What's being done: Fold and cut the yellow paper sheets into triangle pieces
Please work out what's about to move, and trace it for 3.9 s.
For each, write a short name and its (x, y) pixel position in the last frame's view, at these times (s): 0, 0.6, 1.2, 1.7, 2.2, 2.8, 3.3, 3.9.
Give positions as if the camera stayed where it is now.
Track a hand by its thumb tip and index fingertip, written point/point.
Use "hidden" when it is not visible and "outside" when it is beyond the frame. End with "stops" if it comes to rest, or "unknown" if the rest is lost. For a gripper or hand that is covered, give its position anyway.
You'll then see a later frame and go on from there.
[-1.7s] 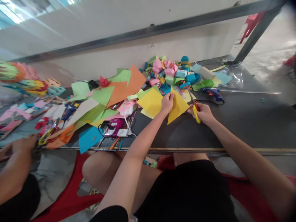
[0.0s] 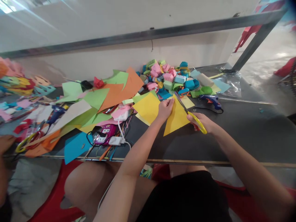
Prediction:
left hand: (175, 97)/(168, 107) (176, 97)/(168, 108) (176, 98)/(168, 109) (177, 98)/(168, 109) (176, 98)/(167, 109) (175, 98)/(167, 109) (176, 99)/(167, 109) (179, 101)/(170, 111)

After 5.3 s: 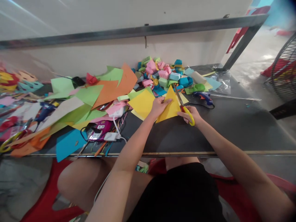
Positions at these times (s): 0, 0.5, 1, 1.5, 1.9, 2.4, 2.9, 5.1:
folded yellow paper triangle: (170, 106) (166, 102) (167, 104) (167, 104) (167, 103) (167, 103) (164, 103) (171, 107)
left hand: (173, 98)/(167, 104) (168, 95)/(165, 100) (169, 95)/(165, 101) (169, 96)/(166, 101) (170, 95)/(167, 100) (169, 95)/(167, 100) (165, 95)/(160, 101) (169, 99)/(161, 107)

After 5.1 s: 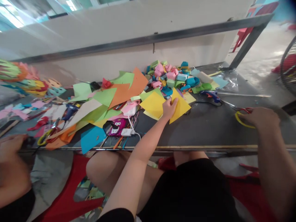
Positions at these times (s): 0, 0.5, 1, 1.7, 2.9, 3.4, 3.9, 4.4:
folded yellow paper triangle: (179, 106) (176, 105) (178, 105) (179, 103) (184, 111) (185, 112) (187, 113) (181, 110)
left hand: (178, 99)/(170, 107) (173, 97)/(167, 106) (174, 97)/(169, 107) (176, 98)/(174, 100) (183, 113)/(182, 113) (182, 114)/(182, 106) (183, 108)/(181, 108) (182, 105)/(177, 108)

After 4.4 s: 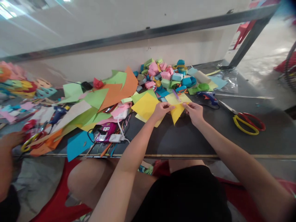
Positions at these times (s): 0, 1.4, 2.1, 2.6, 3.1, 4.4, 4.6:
left hand: (178, 107)/(172, 109) (177, 103)/(169, 110) (177, 103)/(166, 109) (177, 104)/(167, 110) (177, 104)/(167, 109) (173, 102)/(168, 108) (172, 102)/(171, 103)

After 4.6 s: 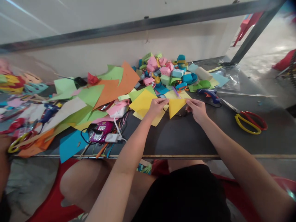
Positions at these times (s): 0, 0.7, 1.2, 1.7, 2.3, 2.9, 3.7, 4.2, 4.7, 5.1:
folded yellow paper triangle: (175, 106) (183, 97) (180, 102) (179, 102) (179, 103) (178, 103) (176, 102) (173, 100) stops
left hand: (170, 99)/(169, 101) (169, 97)/(170, 97) (165, 108)/(164, 111) (165, 107)/(165, 110) (165, 107)/(169, 110) (171, 100)/(170, 100) (173, 102)/(163, 107) (168, 99)/(164, 104) (168, 100)/(164, 105) (168, 99)/(167, 104)
right hand: (184, 100)/(183, 100) (194, 95)/(193, 95) (190, 96)/(190, 96) (188, 96)/(188, 96) (188, 97)/(188, 97) (188, 97)/(187, 97) (186, 98)/(185, 99) (181, 102)/(180, 104) stops

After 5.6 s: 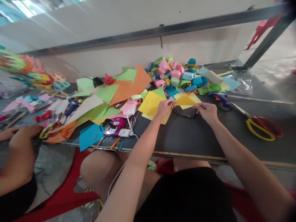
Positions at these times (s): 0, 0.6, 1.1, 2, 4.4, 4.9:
folded yellow paper triangle: (185, 101) (185, 102) (183, 100) (183, 99) (177, 102) (178, 102)

